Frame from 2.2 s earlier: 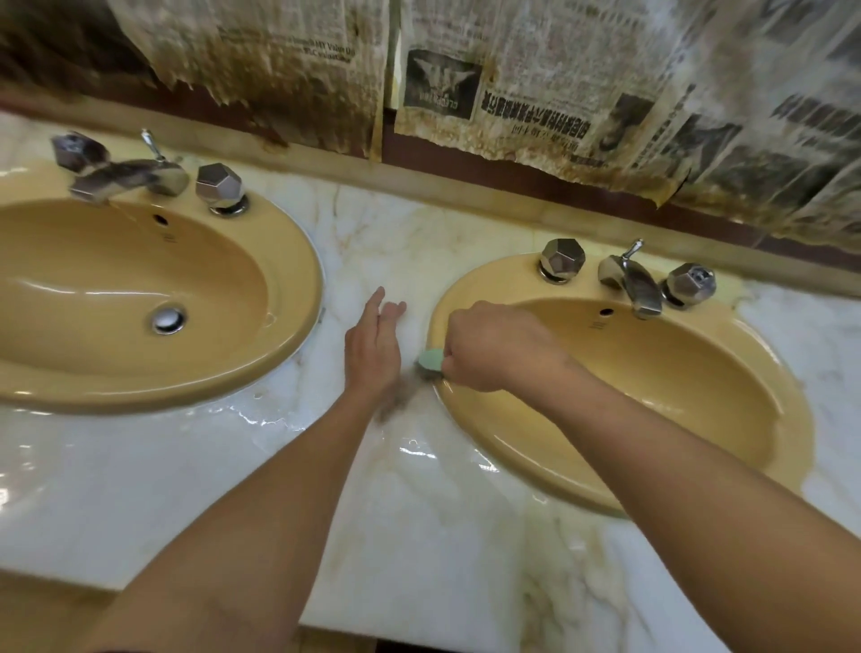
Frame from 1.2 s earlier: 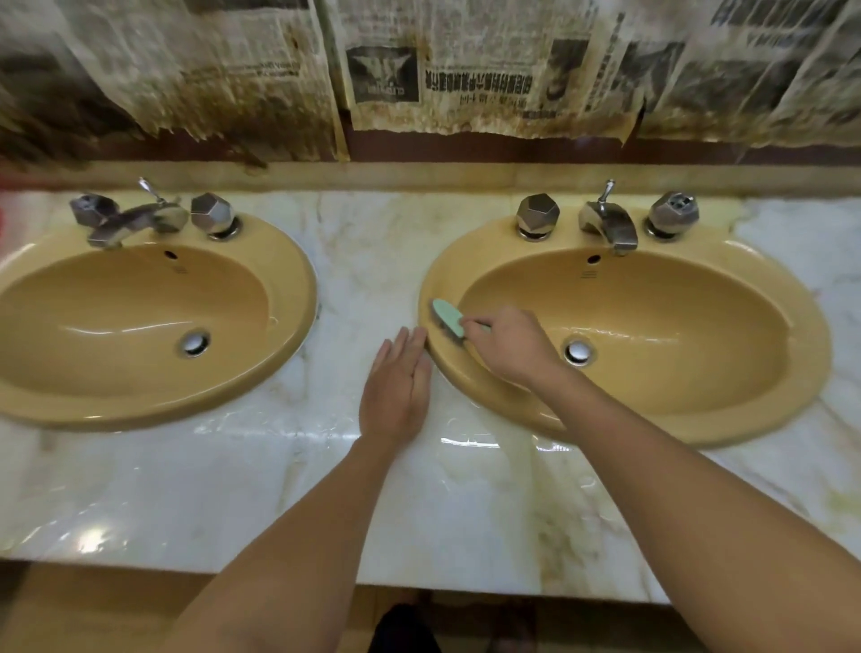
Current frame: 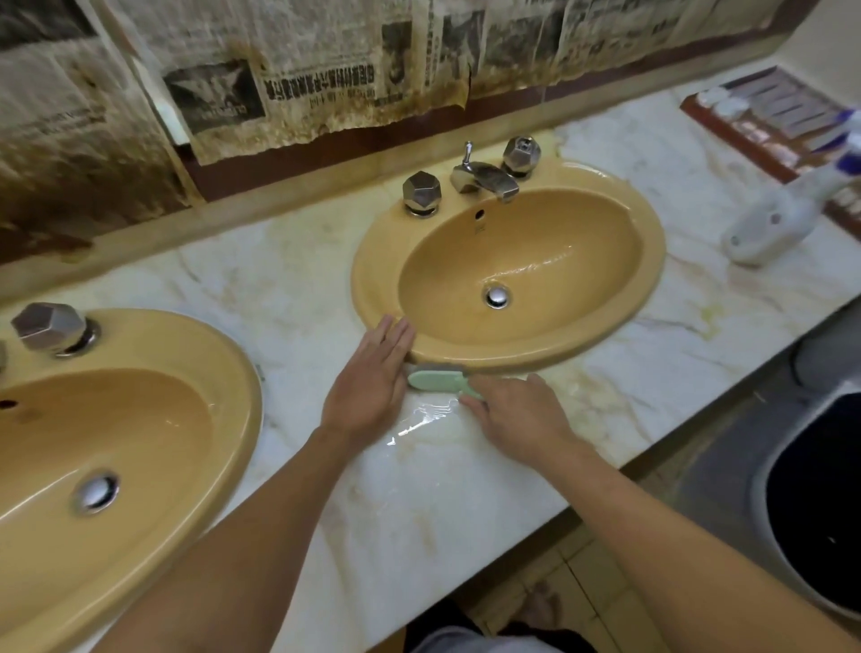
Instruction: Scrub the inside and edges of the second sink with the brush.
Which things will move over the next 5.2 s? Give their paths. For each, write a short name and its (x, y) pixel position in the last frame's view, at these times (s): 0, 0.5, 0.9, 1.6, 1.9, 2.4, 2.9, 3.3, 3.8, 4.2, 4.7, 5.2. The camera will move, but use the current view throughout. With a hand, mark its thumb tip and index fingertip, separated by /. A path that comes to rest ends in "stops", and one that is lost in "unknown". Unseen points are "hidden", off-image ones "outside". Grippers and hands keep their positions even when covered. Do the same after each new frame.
mint green scrub brush: (441, 382) (483, 349) (509, 336) (514, 384) (521, 381) (502, 339) (463, 333) (521, 390) (555, 373) (570, 368) (562, 329) (531, 324)
left hand: (403, 364)/(409, 325) (393, 356)/(390, 316) (393, 352)/(384, 313) (418, 353)/(421, 330) (445, 346)/(449, 337) (464, 346)/(456, 351) (445, 348)/(426, 306) (484, 338)/(479, 356) (507, 331)/(494, 357) (519, 326)/(502, 351) (522, 321)/(508, 346) (493, 297)/(493, 290)
right hand: (466, 394)/(468, 384) (505, 361)/(511, 357) (525, 324)/(547, 320) (535, 387)/(546, 390) (544, 378)/(547, 377) (528, 328)/(548, 346) (484, 320)/(496, 316) (541, 382)/(551, 384) (582, 368)/(588, 374) (595, 360)/(597, 367) (588, 322)/(601, 332) (554, 310)/(563, 304)

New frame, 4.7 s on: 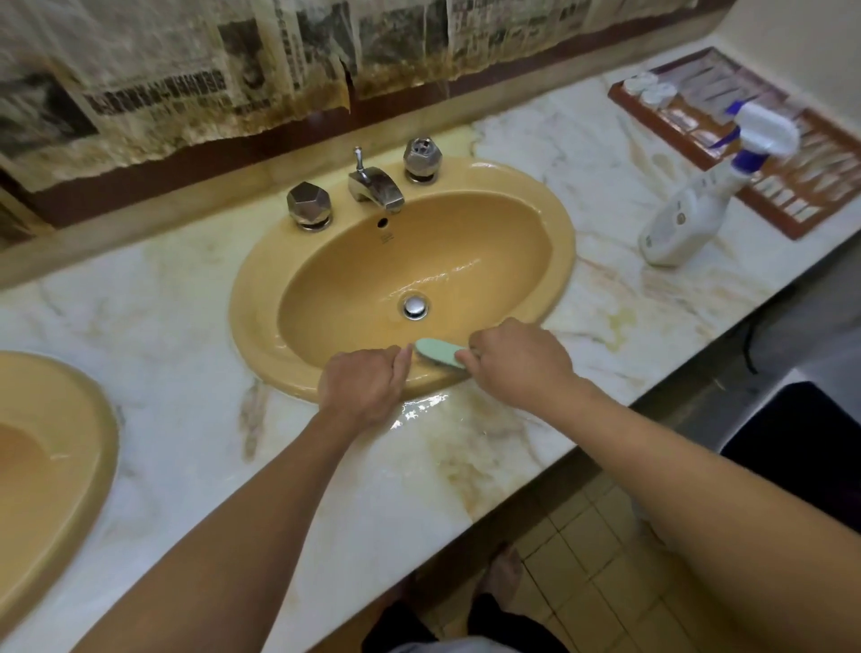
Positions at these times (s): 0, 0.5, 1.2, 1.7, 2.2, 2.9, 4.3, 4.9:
mint green scrub brush: (441, 353) (409, 349) (485, 387) (515, 358) (542, 329) (552, 258) (592, 256) (566, 259)
left hand: (403, 345)/(392, 371) (360, 324)/(372, 312) (417, 346)/(411, 374) (461, 320)/(453, 346) (462, 318)/(446, 326) (444, 316)/(444, 336) (531, 281)/(505, 277) (520, 279)/(498, 270)
right hand: (464, 346)/(485, 353) (435, 332)/(440, 326) (499, 372)/(518, 372) (534, 344)/(540, 350) (562, 321)/(566, 322) (548, 254)/(578, 242) (600, 271)/(606, 291) (579, 257)/(592, 265)

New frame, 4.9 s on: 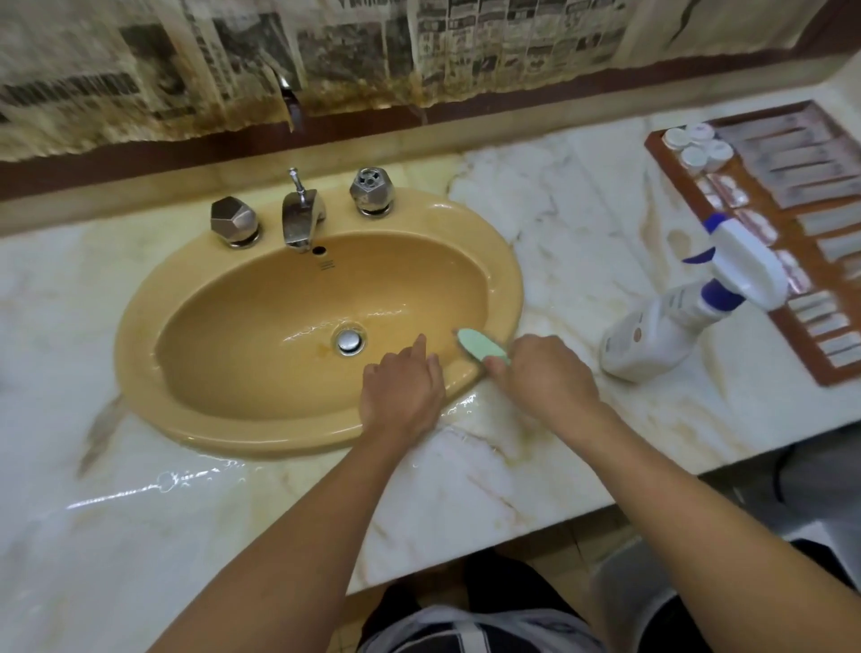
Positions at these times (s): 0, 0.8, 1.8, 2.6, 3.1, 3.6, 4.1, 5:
mint green scrub brush: (482, 347) (506, 297) (520, 240) (467, 225) (412, 200) (467, 196) (434, 220) (415, 237)
left hand: (428, 355)/(418, 335) (467, 358)/(454, 343) (509, 313)/(488, 276) (358, 224)/(351, 174) (365, 225)/(354, 161) (365, 228)/(360, 167) (366, 227)/(361, 166) (388, 292)/(401, 238)
right hand: (492, 351)/(516, 360) (512, 301)/(541, 316) (526, 244)/(523, 278) (487, 222)/(490, 233) (434, 189)/(434, 199) (492, 184)/(501, 194) (461, 216)/(461, 226) (420, 234)/(431, 223)

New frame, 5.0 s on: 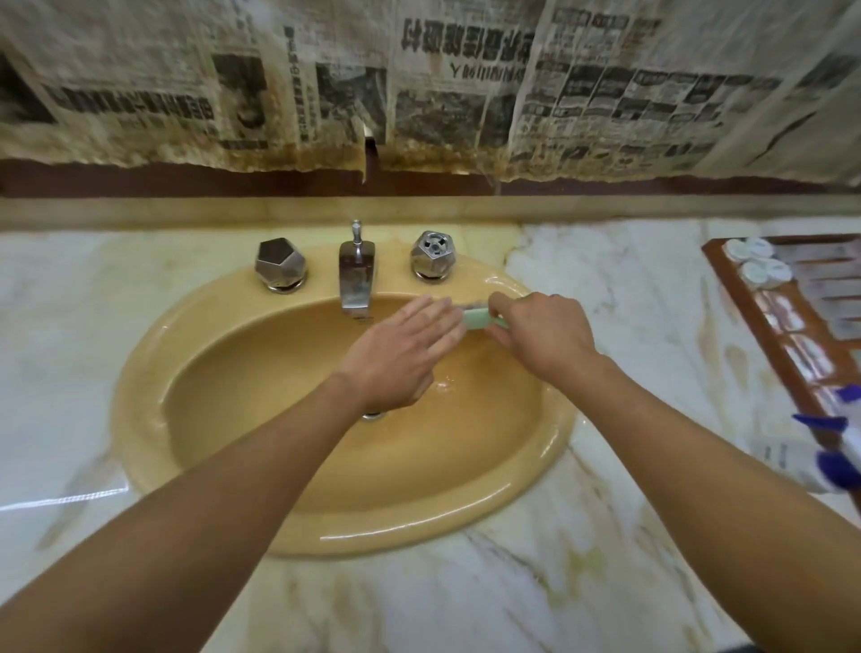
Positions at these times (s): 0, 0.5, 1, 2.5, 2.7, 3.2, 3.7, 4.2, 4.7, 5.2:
mint green scrub brush: (479, 318) (466, 299) (410, 294) (216, 266) (250, 297) (320, 290) (288, 292) (382, 314) (376, 240) (385, 266)
left hand: (439, 371)/(463, 316) (340, 366)/(351, 305) (243, 374)/(264, 305) (197, 333)/(200, 295) (225, 336)/(227, 290) (255, 324)/(253, 280) (255, 325)/(257, 280) (257, 324)/(255, 279) stops
right hand: (486, 317)/(497, 305) (481, 308)/(492, 311) (427, 302)/(435, 303) (233, 304)/(236, 294) (261, 318)/(274, 314) (308, 330)/(334, 304) (288, 309)/(264, 317) (396, 336)/(384, 333) (389, 247)/(390, 275) (409, 275)/(401, 300)

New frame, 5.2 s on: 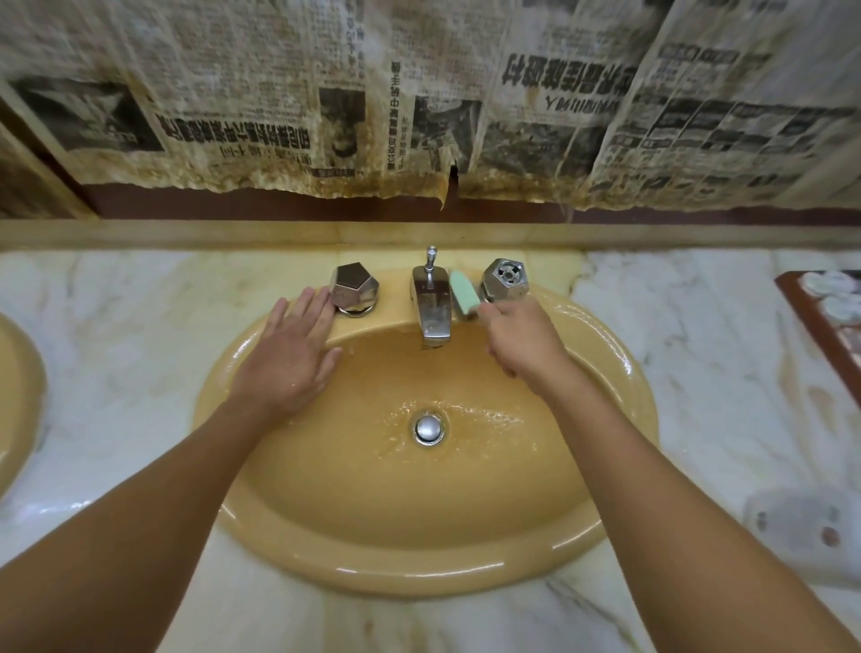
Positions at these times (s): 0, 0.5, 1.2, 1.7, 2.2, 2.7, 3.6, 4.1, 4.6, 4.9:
mint green scrub brush: (464, 294) (511, 294) (535, 294) (485, 294) (484, 277) (477, 265) (534, 268) (535, 297) (466, 263) (450, 262)
right hand: (489, 304)/(478, 329) (540, 324)/(548, 329) (522, 332)/(491, 342) (492, 330)/(497, 334) (492, 296)/(501, 313) (492, 221)/(517, 237) (571, 246)/(586, 268) (571, 303)/(554, 329) (491, 236)/(501, 245) (464, 250)/(491, 262)

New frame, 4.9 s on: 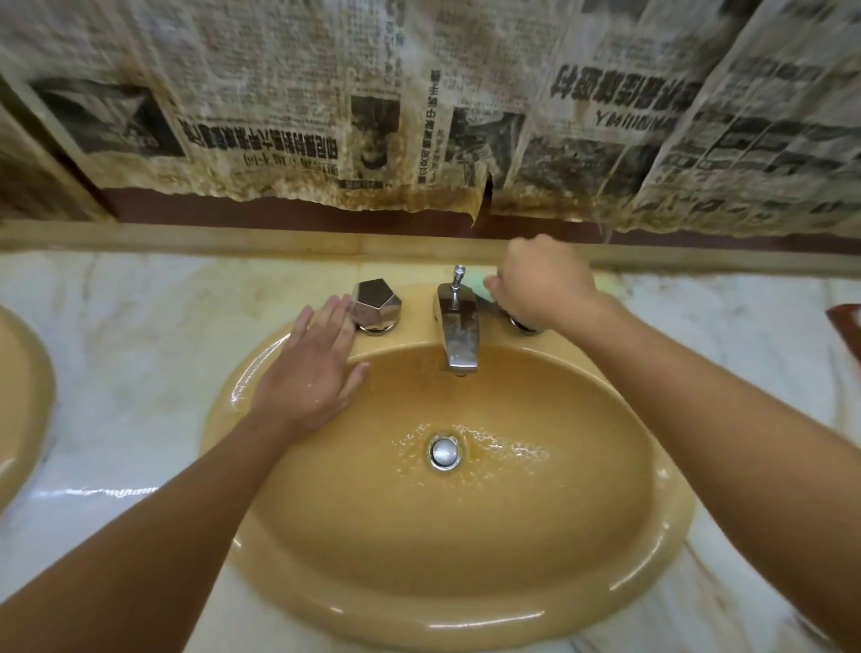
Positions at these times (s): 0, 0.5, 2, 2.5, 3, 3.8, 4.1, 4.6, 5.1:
mint green scrub brush: (479, 283) (488, 301) (475, 320) (484, 299) (493, 325) (427, 329) (406, 318) (403, 310) (396, 304)
left hand: (367, 362)/(347, 316) (368, 361)/(348, 314) (367, 359)/(348, 312) (369, 359)/(349, 312) (369, 359)/(349, 310) (345, 360)/(337, 311) stops
right hand: (495, 271)/(523, 286) (510, 290)/(521, 314) (512, 304)/(509, 315) (503, 312)/(485, 330) (519, 347)/(510, 350) (436, 312)/(446, 307) (386, 296)/(401, 278) (377, 281)/(382, 262) (396, 314)/(392, 340)

